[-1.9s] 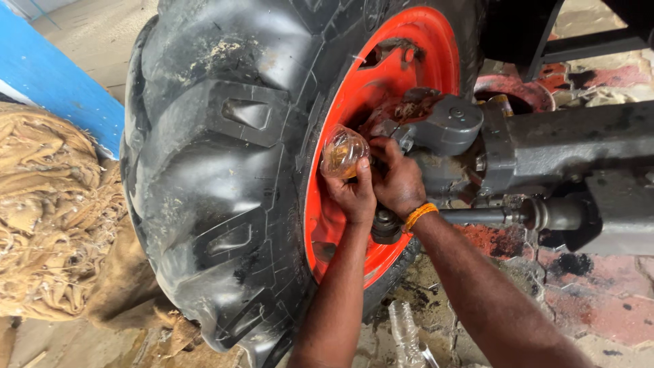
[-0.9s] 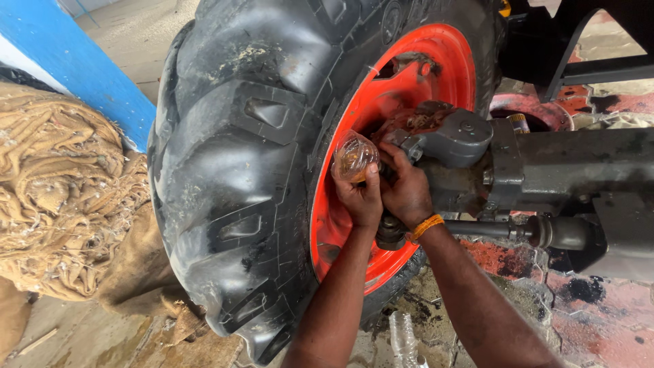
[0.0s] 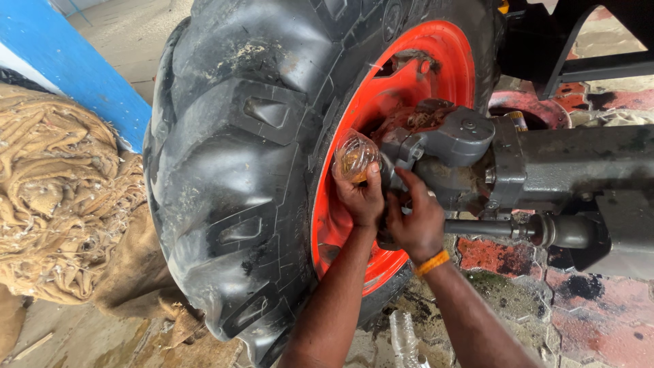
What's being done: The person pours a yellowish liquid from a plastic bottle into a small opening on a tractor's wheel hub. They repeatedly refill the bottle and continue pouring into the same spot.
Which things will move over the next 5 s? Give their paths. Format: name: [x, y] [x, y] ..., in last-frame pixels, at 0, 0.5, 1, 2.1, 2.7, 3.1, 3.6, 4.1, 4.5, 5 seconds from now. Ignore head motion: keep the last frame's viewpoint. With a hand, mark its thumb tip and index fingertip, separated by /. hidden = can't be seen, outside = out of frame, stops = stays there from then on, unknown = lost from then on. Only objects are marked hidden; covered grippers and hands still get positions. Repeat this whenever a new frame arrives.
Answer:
right hand: [391, 195]/[401, 167] [398, 241]/[397, 214] [401, 249]/[400, 218] [402, 257]/[403, 224] [403, 258]/[402, 226] [410, 236]/[407, 223] [387, 183]/[390, 134] [380, 184]/[389, 138] [377, 176]/[387, 135] [376, 172]/[377, 144]

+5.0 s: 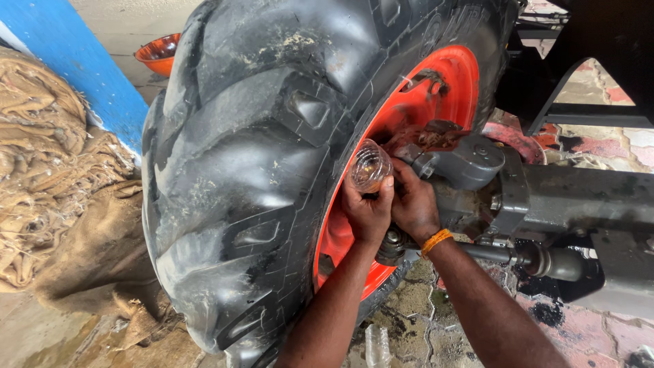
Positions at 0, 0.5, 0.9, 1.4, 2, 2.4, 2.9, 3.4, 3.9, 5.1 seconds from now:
short clear cut-bottle funnel: [371, 167] [371, 166] [371, 165] [374, 165] [378, 163] [381, 164] [382, 163] [383, 163] [384, 162] [374, 176]
left hand: [391, 179]/[359, 159] [392, 180]/[357, 159] [395, 182]/[361, 161] [407, 252]/[364, 217] [411, 253]/[380, 216] [414, 254]/[381, 216] [415, 253]/[380, 215] [417, 253]/[382, 215] [422, 248]/[387, 213] [418, 243]/[395, 222]
right hand: [383, 184]/[388, 156] [384, 183]/[389, 158] [382, 184]/[387, 158] [383, 184]/[389, 160] [386, 181]/[390, 158] [386, 180]/[390, 158] [388, 182]/[391, 157] [388, 180]/[392, 157] [392, 180]/[391, 158] [389, 195]/[396, 168]

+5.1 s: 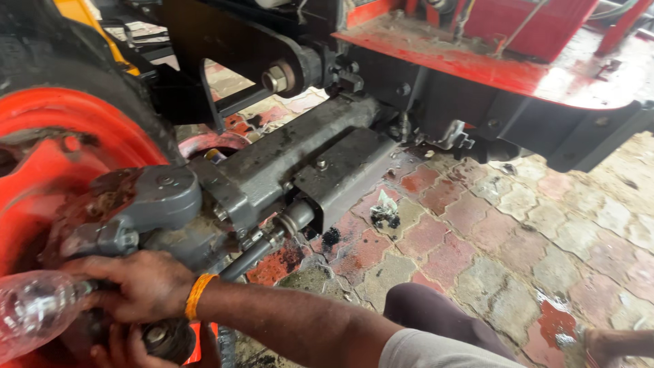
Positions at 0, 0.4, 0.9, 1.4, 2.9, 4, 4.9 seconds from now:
short clear cut-bottle funnel: [39, 310] [23, 315] [20, 319] [26, 314] stops
left hand: [182, 313]/[129, 325] [195, 318]/[128, 329] [195, 321]/[124, 332] [199, 322]/[126, 328] [190, 329]/[119, 334] stops
right hand: [89, 308]/[69, 274] [86, 310]/[67, 274] [84, 310]/[64, 275] [86, 308]/[67, 271] [74, 309]/[59, 275] stops

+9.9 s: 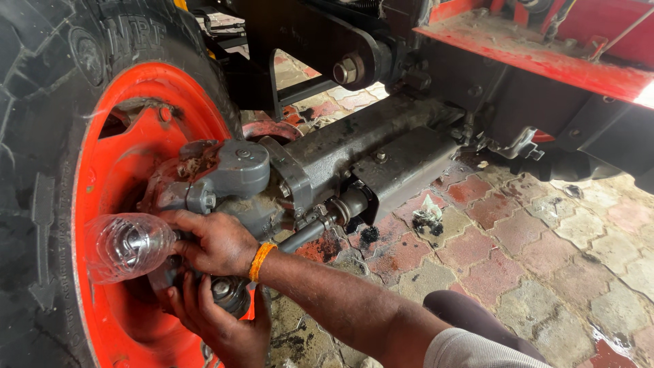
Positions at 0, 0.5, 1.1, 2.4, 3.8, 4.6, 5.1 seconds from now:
short clear cut-bottle funnel: [130, 246] [126, 253] [133, 246] [135, 232] [118, 248] [119, 248] hidden
long clear ribbed cut plastic bottle: outside outside outside outside outside outside [156, 233]
left hand: [258, 278]/[204, 273] [260, 273]/[211, 273] [261, 279]/[205, 273] [249, 282]/[191, 275] outside outside [123, 289]/outside
right hand: [170, 249]/[159, 220] [173, 255]/[164, 226] [175, 250]/[165, 222] [167, 243]/[149, 215] [161, 252]/[142, 225] [157, 254]/[144, 221] [162, 250]/[145, 229]

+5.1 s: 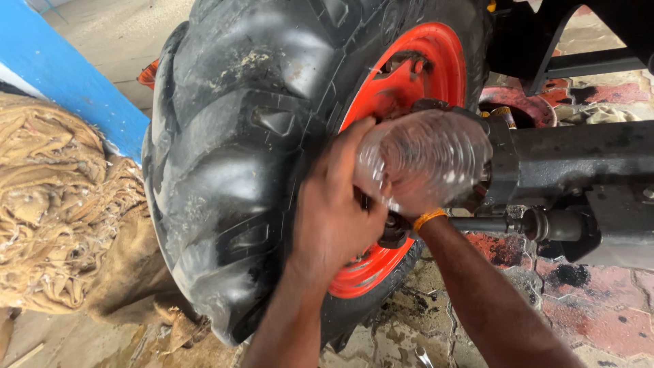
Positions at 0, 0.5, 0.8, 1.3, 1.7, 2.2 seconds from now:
long clear ribbed cut plastic bottle: [424, 162] [416, 125] [407, 127] [394, 132] [380, 137] [385, 132]
left hand: [382, 184]/[364, 120] [370, 166]/[370, 89] [368, 162]/[370, 86] [372, 162]/[373, 86] [369, 158]/[372, 85] [370, 151]/[374, 84]

